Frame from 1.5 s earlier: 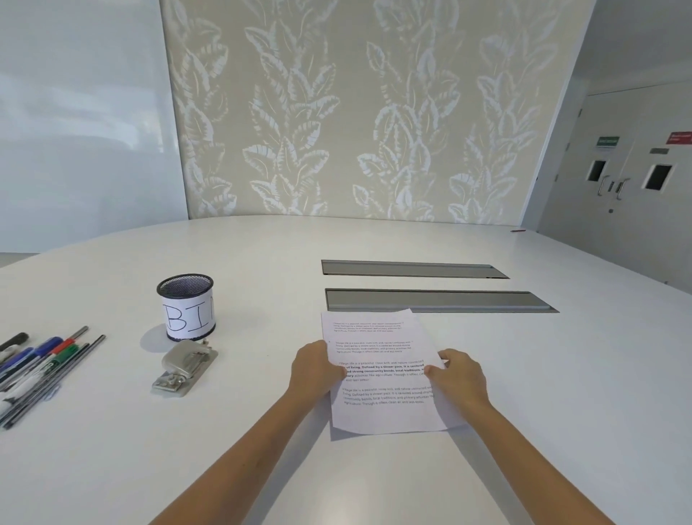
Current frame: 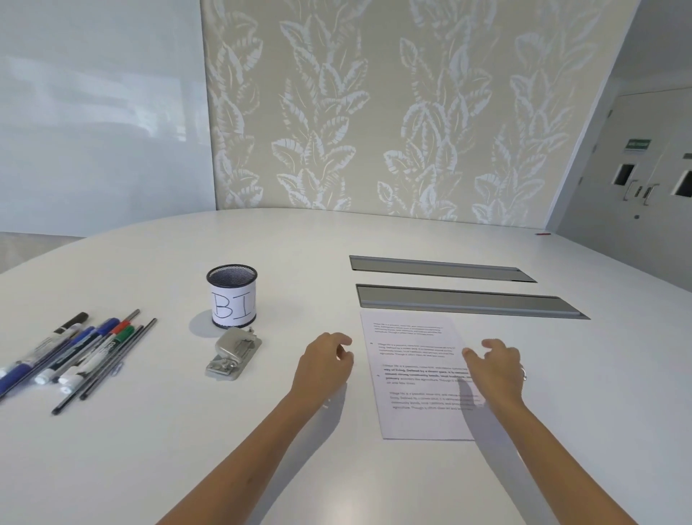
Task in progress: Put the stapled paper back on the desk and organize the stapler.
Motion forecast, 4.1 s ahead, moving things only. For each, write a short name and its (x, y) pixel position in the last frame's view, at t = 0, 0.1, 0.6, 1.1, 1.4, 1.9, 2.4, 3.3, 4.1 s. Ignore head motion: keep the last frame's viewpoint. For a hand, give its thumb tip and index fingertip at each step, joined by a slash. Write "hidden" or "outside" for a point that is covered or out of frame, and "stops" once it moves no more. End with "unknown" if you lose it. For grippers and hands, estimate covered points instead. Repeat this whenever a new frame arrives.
small grey metal stapler: (234, 353) (234, 353) (232, 349) (224, 345) (225, 347) (173, 345) (167, 347) stops
left hand: (345, 350)/(351, 340) (309, 334)/(321, 327) (235, 345)/(248, 338) (234, 345)/(242, 333) (240, 363)/(240, 333) (192, 361)/(187, 330) (187, 360)/(181, 323) (250, 376)/(262, 355) (249, 377)/(262, 354)
right hand: (468, 350)/(483, 345) (438, 335)/(446, 325) (319, 349)/(306, 341) (315, 363)/(298, 350) (318, 366)/(301, 356) (311, 361)/(303, 355) (313, 363)/(311, 367) (306, 353)/(297, 358) (258, 247)/(255, 242)

